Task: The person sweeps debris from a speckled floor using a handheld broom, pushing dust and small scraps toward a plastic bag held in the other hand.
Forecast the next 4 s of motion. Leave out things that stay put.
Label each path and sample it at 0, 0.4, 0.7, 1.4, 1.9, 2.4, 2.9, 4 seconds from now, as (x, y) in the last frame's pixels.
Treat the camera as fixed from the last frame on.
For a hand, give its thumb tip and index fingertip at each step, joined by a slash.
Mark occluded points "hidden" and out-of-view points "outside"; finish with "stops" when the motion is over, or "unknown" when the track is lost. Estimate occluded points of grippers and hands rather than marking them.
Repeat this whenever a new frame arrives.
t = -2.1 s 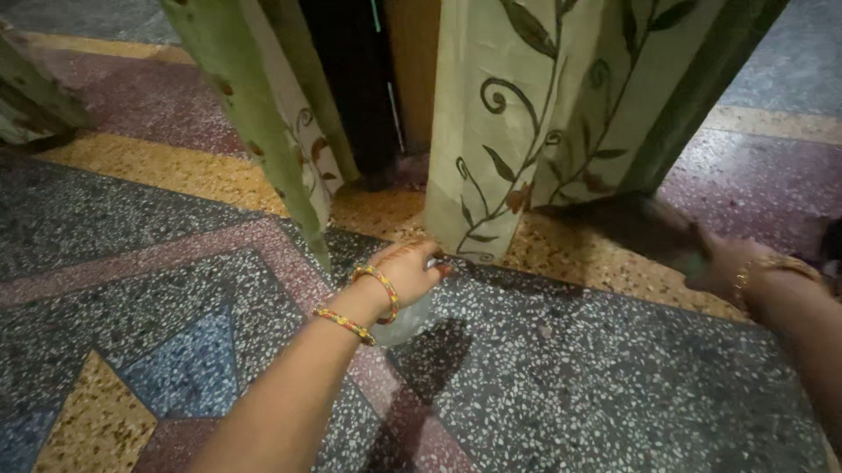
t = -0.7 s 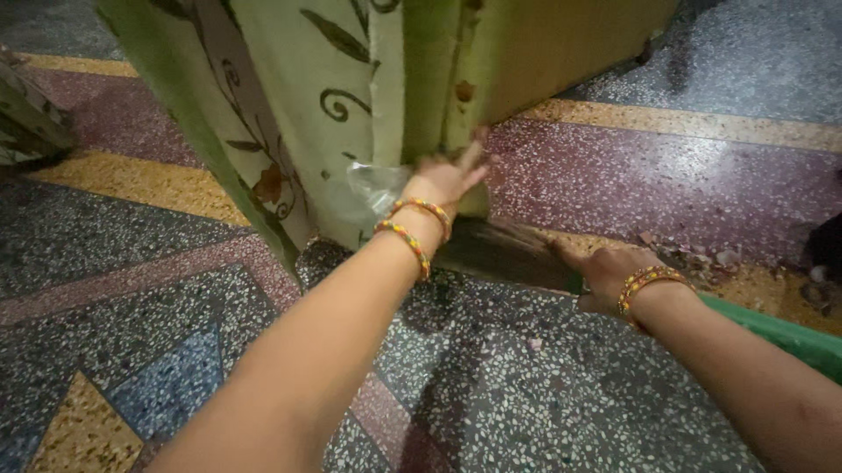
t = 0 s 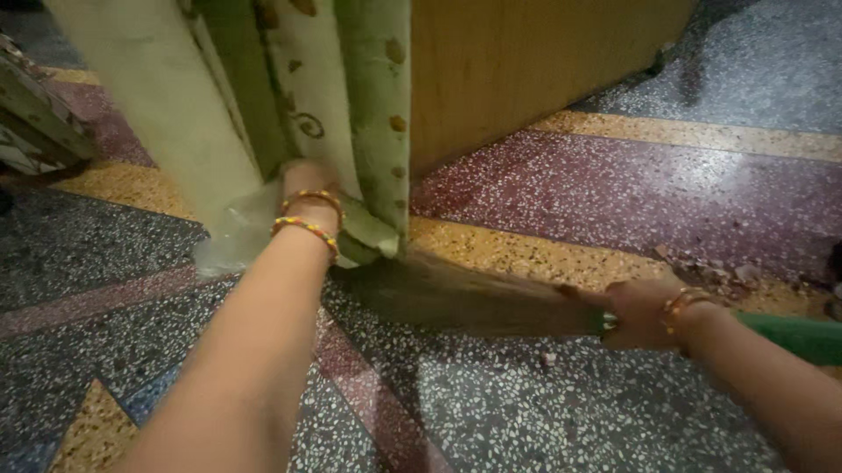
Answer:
grass broom with green handle: (592, 318) (504, 334) (588, 299) (720, 320) (782, 437) (828, 370) (620, 364) (640, 292)
clear plastic bag: (241, 234) (238, 244) (256, 240) (316, 224) (346, 217) (356, 228) (348, 229) (419, 179)
green floral curtain: (270, 118) (259, 118) (297, 114) (354, 121) (377, 132) (392, 128) (377, 118) (448, 94)
left hand: (324, 196)/(318, 195) (328, 210)/(323, 207) (344, 206)/(339, 204) (405, 208)/(396, 197) (433, 207)/(428, 197) (444, 212)/(438, 204) (437, 214)/(430, 202) (507, 172)/(497, 171)
right hand: (615, 340)/(570, 293) (529, 356)/(485, 309) (591, 321)/(559, 271) (739, 351)/(688, 279) (803, 470)/(772, 430) outside (642, 393)/(606, 332) (645, 322)/(658, 276)

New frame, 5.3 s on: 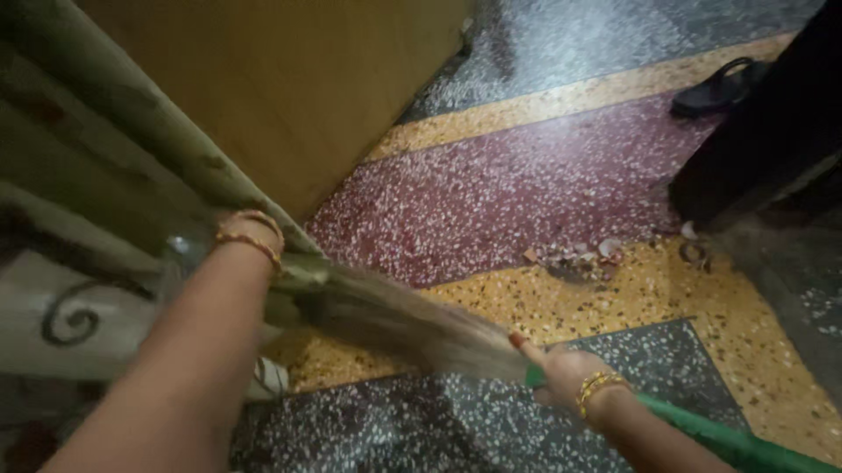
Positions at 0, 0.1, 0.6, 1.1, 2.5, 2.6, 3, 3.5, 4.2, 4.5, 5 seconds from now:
grass broom with green handle: (520, 368) (539, 347) (515, 376) (561, 333) (572, 181) (596, 181) (710, 260) (627, 357) (440, 264) (427, 238) (463, 245)
clear plastic bag: (178, 267) (194, 270) (212, 277) (374, 306) (419, 285) (429, 291) (427, 262) (426, 257) hidden hidden hidden
green floral curtain: (112, 210) (123, 195) (132, 209) (179, 180) (340, 215) (351, 211) (413, 246) (406, 226) (348, 234) (321, 237) (271, 244)
pile of dust and scraps: (579, 261) (579, 261) (579, 261) (579, 261) (579, 261) (579, 261) (579, 261) (579, 261) (541, 218) (527, 201) (506, 177)
left hand: (264, 244)/(255, 236) (274, 253)/(264, 245) (292, 281)/(277, 274) (400, 228)/(401, 209) (452, 212)/(473, 197) (478, 226)/(485, 219) (549, 285)/(542, 273) (476, 323)/(483, 301) (323, 288)/(301, 275) (312, 283)/(290, 277) (323, 280)/(305, 276)
right hand: (543, 394)/(515, 336) (554, 377)/(537, 320) (539, 403)/(523, 347) (567, 370)/(569, 302) (537, 184)/(581, 184) (567, 173)/(614, 170) (721, 234)/(751, 277) (636, 344)/(625, 345) (495, 311)/(491, 319) (485, 306)/(486, 314) (491, 303)/(492, 306)

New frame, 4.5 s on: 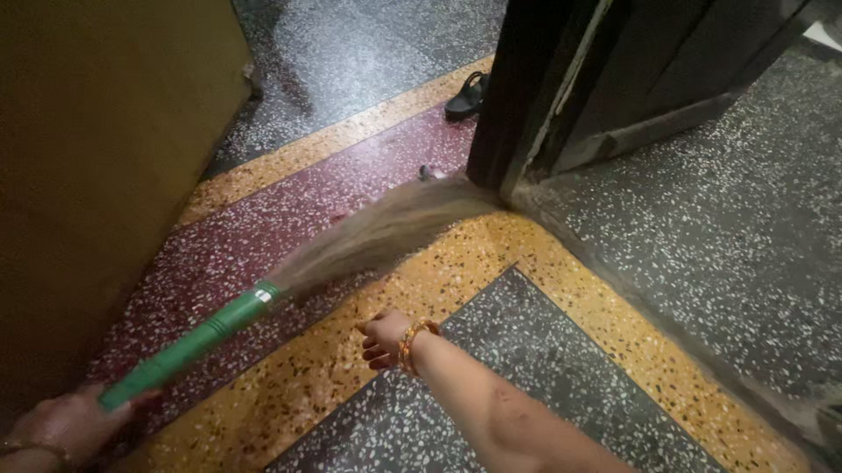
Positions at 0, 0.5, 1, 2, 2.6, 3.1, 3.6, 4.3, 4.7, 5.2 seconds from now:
grass broom with green handle: (276, 286) (317, 280) (320, 232) (431, 186) (435, 202) (449, 320) (465, 242) (393, 311) (437, 242) (389, 337)
clear plastic bag: hidden hidden hidden (337, 411) (219, 397) (119, 385) (139, 452) (133, 469) (145, 447) (181, 421)
green floral curtain: (138, 318) (62, 352) (62, 352) (62, 352) (1, 297) outside outside outside outside outside
pile of dust and scraps: (362, 216) (335, 202) (339, 159) (333, 199) (333, 199) (333, 199) (392, 134) stops
left hand: (144, 394)/(107, 402) (159, 385)/(130, 391) (197, 345)/(176, 353) (383, 313)/(377, 342) (220, 274)/(205, 277) (211, 355)/(196, 343) (160, 399)/(134, 400) (109, 409)/(103, 419) (127, 397)/(120, 404) (166, 375)/(159, 381)
right hand: (360, 326)/(364, 333) (364, 321)/(366, 323) (381, 314)/(387, 316) (374, 277)/(392, 259) (514, 270)/(505, 224) (530, 317)/(534, 317) (555, 290)/(550, 266) (482, 317)/(475, 307) (515, 297)/(513, 279) (481, 329)/(464, 321)

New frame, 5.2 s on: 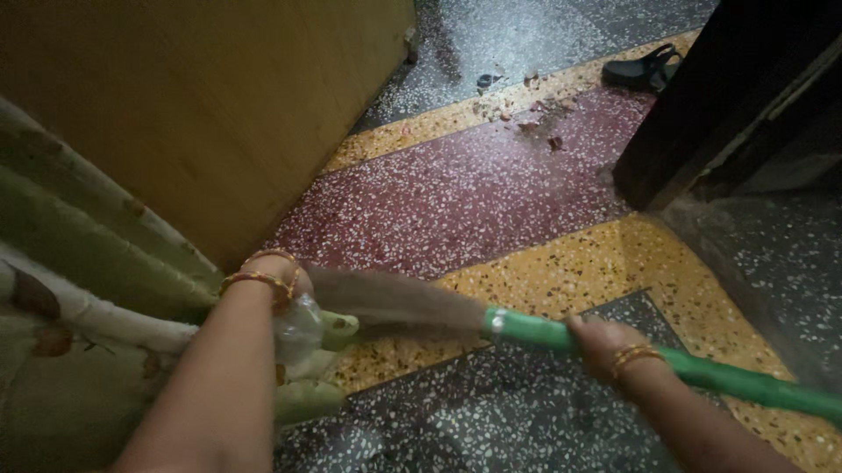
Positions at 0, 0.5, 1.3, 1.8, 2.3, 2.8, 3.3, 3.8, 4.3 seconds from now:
grass broom with green handle: (483, 321) (576, 236) (625, 227) (472, 333) (540, 252) (522, 287) (441, 362) (515, 282) (496, 284)
clear plastic bag: (297, 331) (302, 320) (322, 316) (319, 317) (276, 319) (271, 296) (270, 320) (280, 312) (328, 252)
green floral curtain: (92, 289) (127, 250) (135, 220) (104, 239) (51, 261) (46, 277) (24, 338) (42, 277) (96, 224)
left hand: (295, 291)/(289, 294) (308, 283)/(301, 283) (347, 286)/(337, 285) (344, 285)/(330, 280) (304, 286)/(298, 280) (276, 250)/(257, 262) (284, 274)/(265, 278) (294, 266)/(280, 274) (312, 192)/(309, 211)
right hand: (584, 345)/(567, 330) (670, 316)/(678, 296) (705, 329)/(717, 292) (582, 350)/(566, 333) (628, 326)/(632, 300) (633, 335)/(631, 312) (552, 349)/(535, 336) (603, 335)/(604, 319) (593, 339)/(592, 320)

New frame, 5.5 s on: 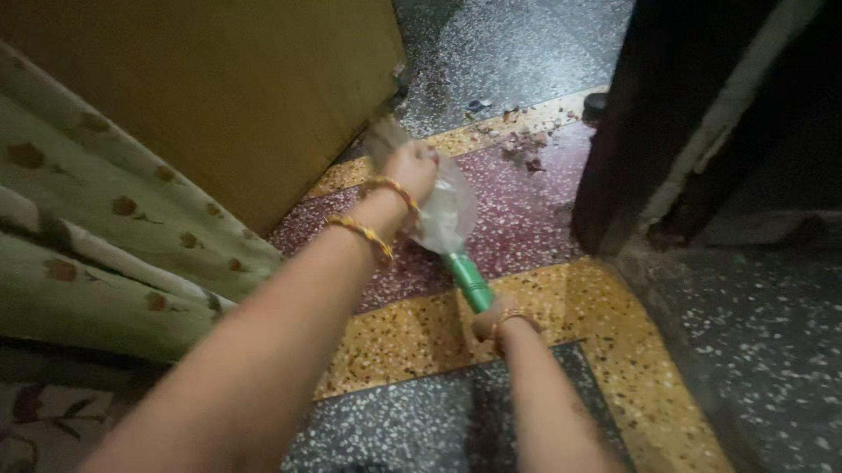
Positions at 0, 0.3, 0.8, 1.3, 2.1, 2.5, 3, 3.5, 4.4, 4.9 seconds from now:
grass broom with green handle: (451, 256) (463, 241) (471, 293) (512, 230) (498, 254) (481, 172) (499, 182) (497, 164) (527, 168) (532, 181)
clear plastic bag: (443, 206) (450, 198) (402, 187) (358, 184) (322, 202) (340, 198) (373, 185) (374, 161) (358, 174) (342, 169)
pile of dust and scraps: (520, 142) (520, 142) (520, 142) (520, 142) (520, 142) (502, 114) (496, 119) stops
black sandal: (595, 106) (595, 106) (595, 106) (595, 106) (595, 106) (588, 64) (591, 57) stops
left hand: (430, 155)/(432, 157) (446, 146)/(446, 144) (401, 141)/(396, 144) (354, 136)/(361, 134) (333, 154)/(346, 157) (349, 150)/(362, 152) (375, 129)/(386, 134) (364, 110)/(377, 110) (363, 124)/(371, 124) (349, 122)/(356, 121)
right hand: (480, 326)/(484, 310) (506, 319)/(511, 309) (545, 355)/(549, 338) (527, 326)/(543, 316) (417, 282)/(426, 293) (419, 222)/(420, 234) (445, 224)/(439, 229) (454, 206)/(450, 210) (480, 186)/(477, 192) (472, 211)/(469, 215)

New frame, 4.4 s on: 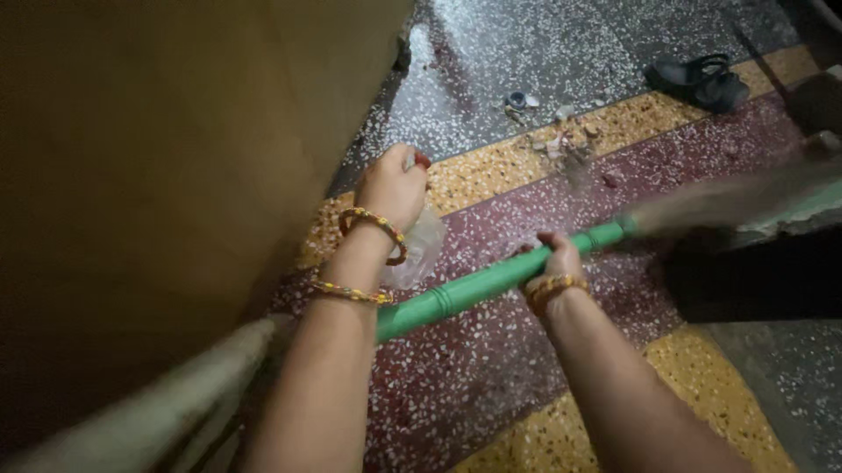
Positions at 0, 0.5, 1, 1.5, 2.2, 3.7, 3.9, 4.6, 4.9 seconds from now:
grass broom with green handle: (629, 226) (626, 239) (569, 150) (580, 154) (547, 205) (523, 283) (541, 253) (475, 306) (520, 221)
clear plastic bag: (416, 250) (403, 252) hidden hidden (232, 301) (246, 354) (273, 334) (325, 313) (338, 280)
pile of dust and scraps: (559, 142) (559, 142) (541, 122) stops
black sandal: (696, 83) (696, 83) (684, 36) outside stops
light brown wooden door: (178, 164) (178, 164) (167, 112) (116, 121) (41, 153) outside outside outside outside
left hand: (418, 164)/(423, 159) (409, 169)/(409, 162) (324, 151)/(301, 142) (287, 146)/(272, 135) (202, 220)/(183, 197) (215, 268)/(216, 251) (255, 226)/(240, 245) (308, 250)/(310, 206) (330, 211)/(328, 185)
right hand: (549, 235)/(541, 239) (534, 264)/(529, 268) (515, 217)/(517, 222) (533, 238)/(541, 243) (616, 289)/(638, 263) (589, 313)/(596, 298) (606, 299)/(609, 275) (551, 321)/(554, 302) (573, 272)/(580, 250)

